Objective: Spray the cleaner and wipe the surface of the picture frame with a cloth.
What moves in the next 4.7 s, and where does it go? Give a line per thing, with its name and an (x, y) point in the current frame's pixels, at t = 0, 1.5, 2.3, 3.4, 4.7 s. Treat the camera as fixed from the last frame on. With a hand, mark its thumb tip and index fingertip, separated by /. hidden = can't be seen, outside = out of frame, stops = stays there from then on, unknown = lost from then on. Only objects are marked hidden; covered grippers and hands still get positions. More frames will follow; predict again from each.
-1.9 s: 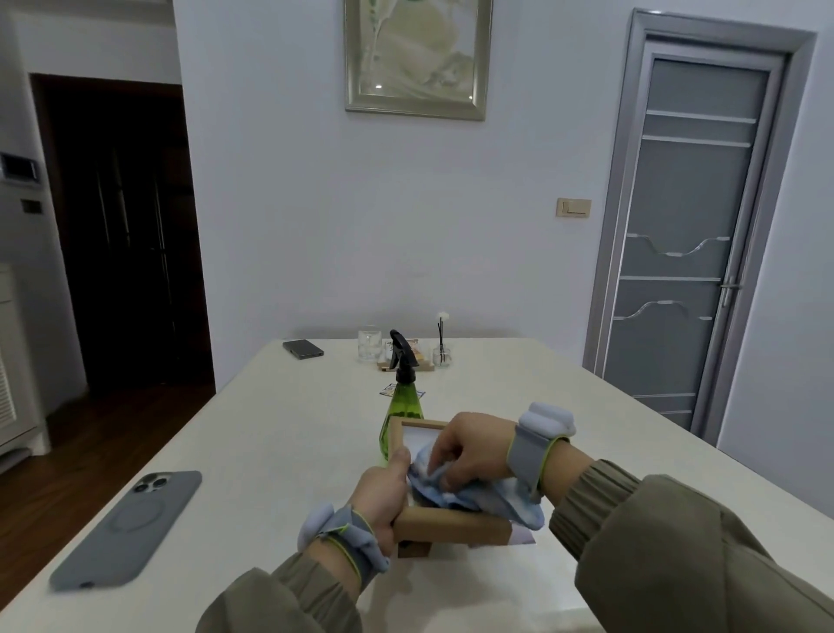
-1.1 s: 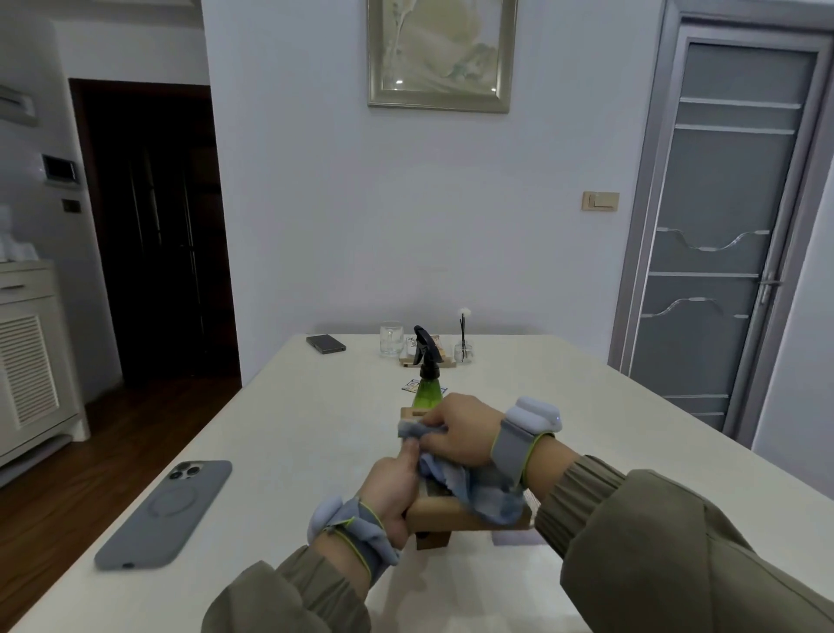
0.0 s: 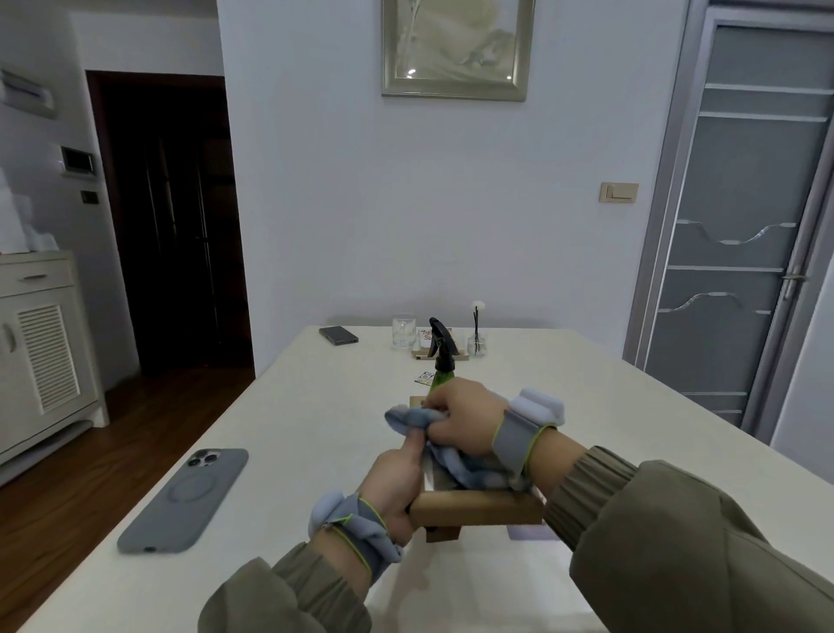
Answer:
blue cleaning cloth: (456, 453) (469, 477) (481, 391) (468, 471) (470, 445)
left hand: (418, 422)/(446, 461) (399, 416)/(434, 448) (416, 443)/(437, 473) (406, 426)/(431, 462) (410, 422)/(438, 456)
right hand: (437, 422)/(426, 425) (409, 409)/(444, 444) (486, 347)/(465, 322) (482, 447)/(448, 459) (477, 417)/(473, 413)

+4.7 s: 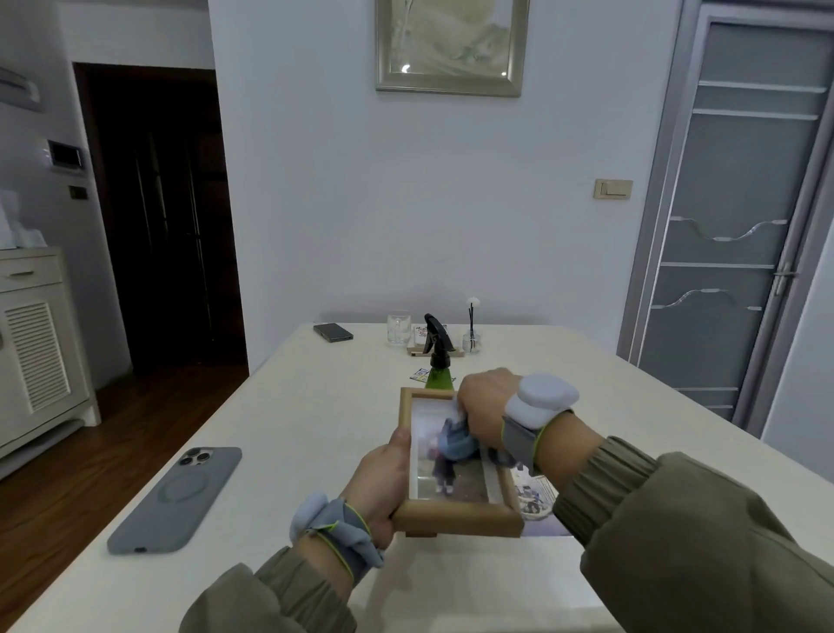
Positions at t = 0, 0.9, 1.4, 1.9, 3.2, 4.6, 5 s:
wooden picture frame: (455, 461) (445, 456) (454, 453) (463, 450) (391, 427) (372, 427) (372, 427)
blue cleaning cloth: (467, 441) (480, 478) (552, 485) (614, 492) stops
right hand: (473, 413)/(469, 409) (472, 445)/(471, 456) unknown

